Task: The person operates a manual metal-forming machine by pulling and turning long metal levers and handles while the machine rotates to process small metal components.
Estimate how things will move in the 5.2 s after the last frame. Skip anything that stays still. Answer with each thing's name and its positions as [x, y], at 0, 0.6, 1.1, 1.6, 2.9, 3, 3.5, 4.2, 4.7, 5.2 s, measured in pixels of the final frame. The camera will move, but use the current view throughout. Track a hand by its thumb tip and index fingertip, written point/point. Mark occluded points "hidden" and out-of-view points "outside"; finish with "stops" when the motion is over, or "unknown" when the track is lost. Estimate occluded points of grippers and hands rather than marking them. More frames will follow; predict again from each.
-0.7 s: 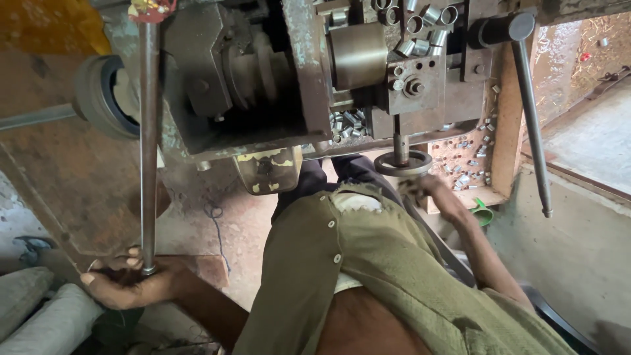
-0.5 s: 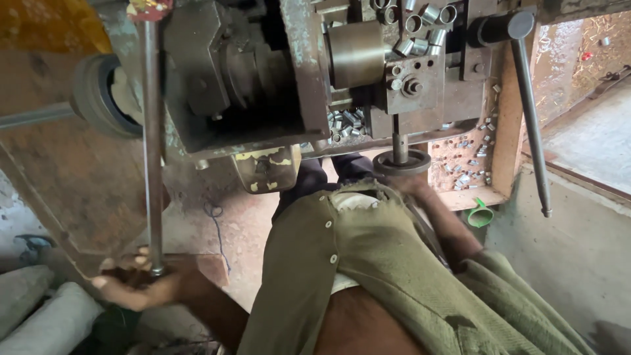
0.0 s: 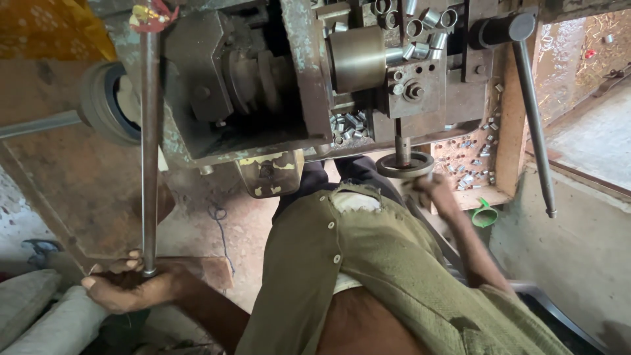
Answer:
left hand: [130, 252]/[89, 281] [127, 257]/[90, 282] [130, 254]/[93, 281] [132, 254]/[93, 280] [123, 257]/[87, 277] [121, 258]/[88, 276] [124, 255]/[90, 280] [125, 256]/[87, 281] [141, 257]/[103, 285] [130, 253]/[88, 281]
right hand: [408, 180]/[402, 175] [452, 159]/[430, 179] [461, 151]/[433, 176] [377, 169]/[377, 165] [393, 177]/[391, 175] [419, 169]/[405, 176] [457, 156]/[432, 183] [380, 168]/[377, 170] [381, 175]/[381, 175] [413, 179]/[407, 170]

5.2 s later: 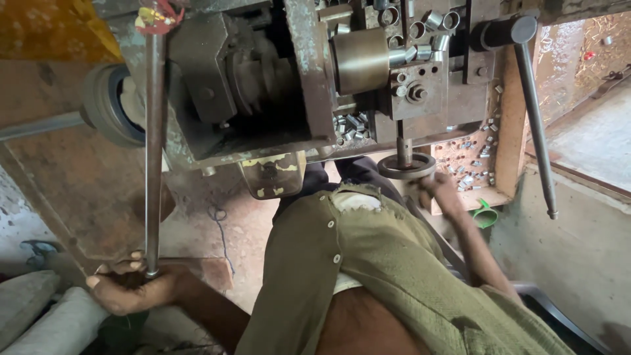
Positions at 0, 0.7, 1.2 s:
right hand: [412, 179]/[407, 170] [452, 159]/[429, 183] [445, 157]/[426, 181]

